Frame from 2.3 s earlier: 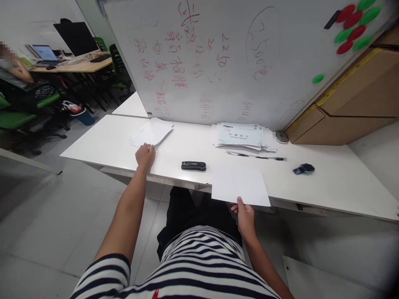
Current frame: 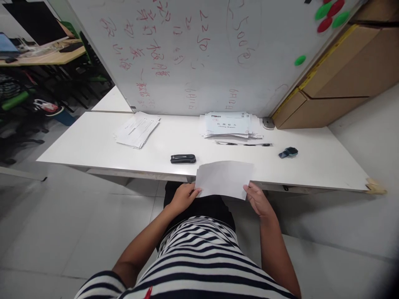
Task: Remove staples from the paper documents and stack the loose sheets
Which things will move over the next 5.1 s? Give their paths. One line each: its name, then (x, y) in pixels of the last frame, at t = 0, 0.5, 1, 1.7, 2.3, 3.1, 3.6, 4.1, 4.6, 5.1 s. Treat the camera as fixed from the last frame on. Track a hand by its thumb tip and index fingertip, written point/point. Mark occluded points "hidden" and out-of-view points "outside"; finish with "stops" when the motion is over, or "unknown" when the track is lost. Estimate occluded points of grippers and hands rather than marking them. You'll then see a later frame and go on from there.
blank white paper sheets: (224, 179) (209, 163) (214, 161) (223, 172) (211, 175) (211, 177) (210, 178) (229, 170) (226, 175) (223, 173)
left hand: (200, 190)/(199, 194) (192, 168)/(193, 166) (191, 172)/(191, 173) (189, 161)/(184, 158) (189, 165)/(186, 158) (199, 152)/(193, 146) (176, 146)/(178, 142) (181, 158)/(178, 154) (181, 158)/(177, 153) (182, 158)/(178, 151)
right hand: (245, 185)/(239, 181) (220, 166)/(218, 165) (222, 170)/(223, 168) (231, 182)/(232, 183) (219, 182)/(221, 184) (218, 185)/(220, 188) (219, 185)/(220, 187) (240, 180)/(243, 177) (237, 183)/(237, 178) (234, 182)/(236, 178)

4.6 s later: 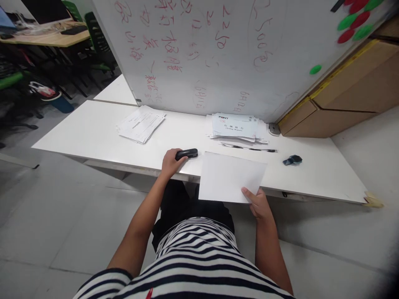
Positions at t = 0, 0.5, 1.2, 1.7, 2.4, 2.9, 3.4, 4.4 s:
blank white paper sheets: (232, 178) (228, 175) (235, 123) stops
left hand: (186, 157)/(183, 151) (187, 157)/(183, 149) (187, 157)/(182, 149) (175, 146)/(169, 139) (141, 130)/(143, 130) (144, 133)/(134, 129) (142, 130)/(136, 130) (144, 129)/(140, 133)
right hand: (243, 187)/(242, 182) (240, 185)/(241, 181) (241, 128)/(250, 124) (231, 160)/(236, 152) stops

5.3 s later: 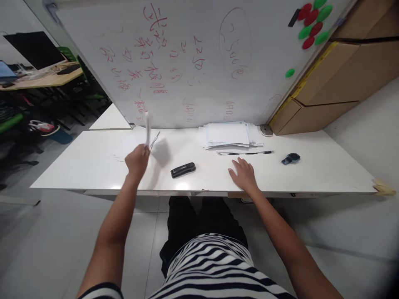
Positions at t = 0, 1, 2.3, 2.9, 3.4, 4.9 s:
printed paper sheets with black dots: (147, 133) (227, 188) (220, 189) (209, 174) (209, 179) (219, 172)
paper sheets with blue scribble: hidden hidden (279, 156) (145, 152) (131, 150) (131, 150)
left hand: (146, 147)/(144, 147) (206, 195)/(204, 198) (202, 192)/(206, 182) (216, 178)/(212, 176) (216, 179)/(212, 179) (200, 171)/(199, 170)
right hand: (230, 170)/(232, 162) (250, 192)/(249, 191) (285, 185)/(289, 183) (165, 143)/(166, 141) (145, 126)/(144, 115) (228, 173)/(227, 170)

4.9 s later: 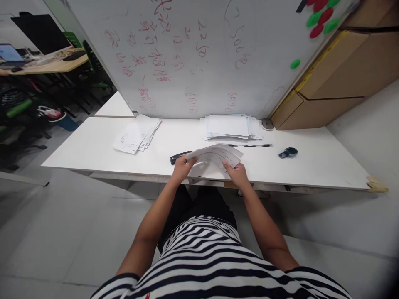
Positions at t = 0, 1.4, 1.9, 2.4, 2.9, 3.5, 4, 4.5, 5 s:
black stapler: (178, 158) (187, 163) (188, 162) (183, 162) (183, 161) (186, 161) stops
printed paper sheets with black dots: (213, 157) (216, 175) (210, 173) (211, 173) (211, 174) (210, 175) (230, 175) (223, 176) (229, 157)
left hand: (196, 157)/(197, 157) (188, 155)/(184, 163) (189, 156)/(186, 164) (202, 150)/(195, 146) (202, 149)/(197, 145) (191, 165)/(186, 159) stops
right hand: (224, 161)/(223, 159) (227, 181)/(226, 181) (221, 179)/(219, 179) (221, 180)/(219, 179) (220, 180)/(219, 180) (219, 181)/(218, 180) (240, 184)/(239, 182) (234, 184)/(232, 182) (238, 164)/(239, 162)

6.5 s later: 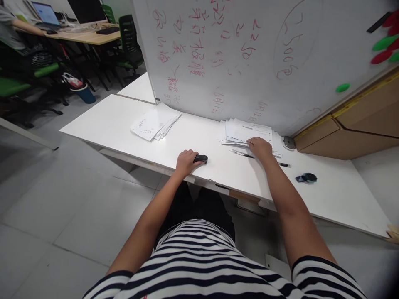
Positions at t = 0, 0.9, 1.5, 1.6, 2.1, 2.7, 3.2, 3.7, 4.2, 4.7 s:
paper sheets with blue scribble: (150, 124) (150, 124) (154, 120) (154, 121) (153, 124) (149, 119) (156, 128) (161, 124) (200, 140) (237, 171)
left hand: (204, 162)/(198, 156) (201, 158)/(194, 141) (159, 133)/(150, 130) (159, 133)/(151, 130) (162, 135)/(158, 138) (158, 129)/(156, 131) (167, 142)/(162, 133) (159, 133)/(158, 135) (191, 149)/(192, 146) (213, 166)/(219, 154)
right hand: (250, 143)/(247, 142) (234, 169)/(238, 162) unknown

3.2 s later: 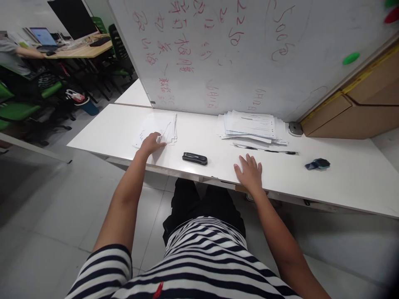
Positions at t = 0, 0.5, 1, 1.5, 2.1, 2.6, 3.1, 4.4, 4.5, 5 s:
paper sheets with blue scribble: (154, 131) (158, 127) (195, 140) (240, 167) (236, 168) (239, 165) (237, 170) (224, 174) stops
left hand: (166, 144)/(160, 136) (157, 136)/(157, 138) (185, 150)/(186, 146) (210, 164)/(214, 151) (213, 167)/(207, 153) (209, 165)/(210, 162) (208, 172)/(207, 166) (204, 144)/(205, 143) (207, 142)/(206, 141) (210, 146)/(206, 142)
right hand: (236, 165)/(240, 157) (236, 165)/(240, 157) (241, 166)/(255, 151) (246, 169)/(245, 165) (247, 173)/(248, 160) (246, 170)/(245, 165) (245, 179)/(244, 174) (231, 184)/(230, 186) stops

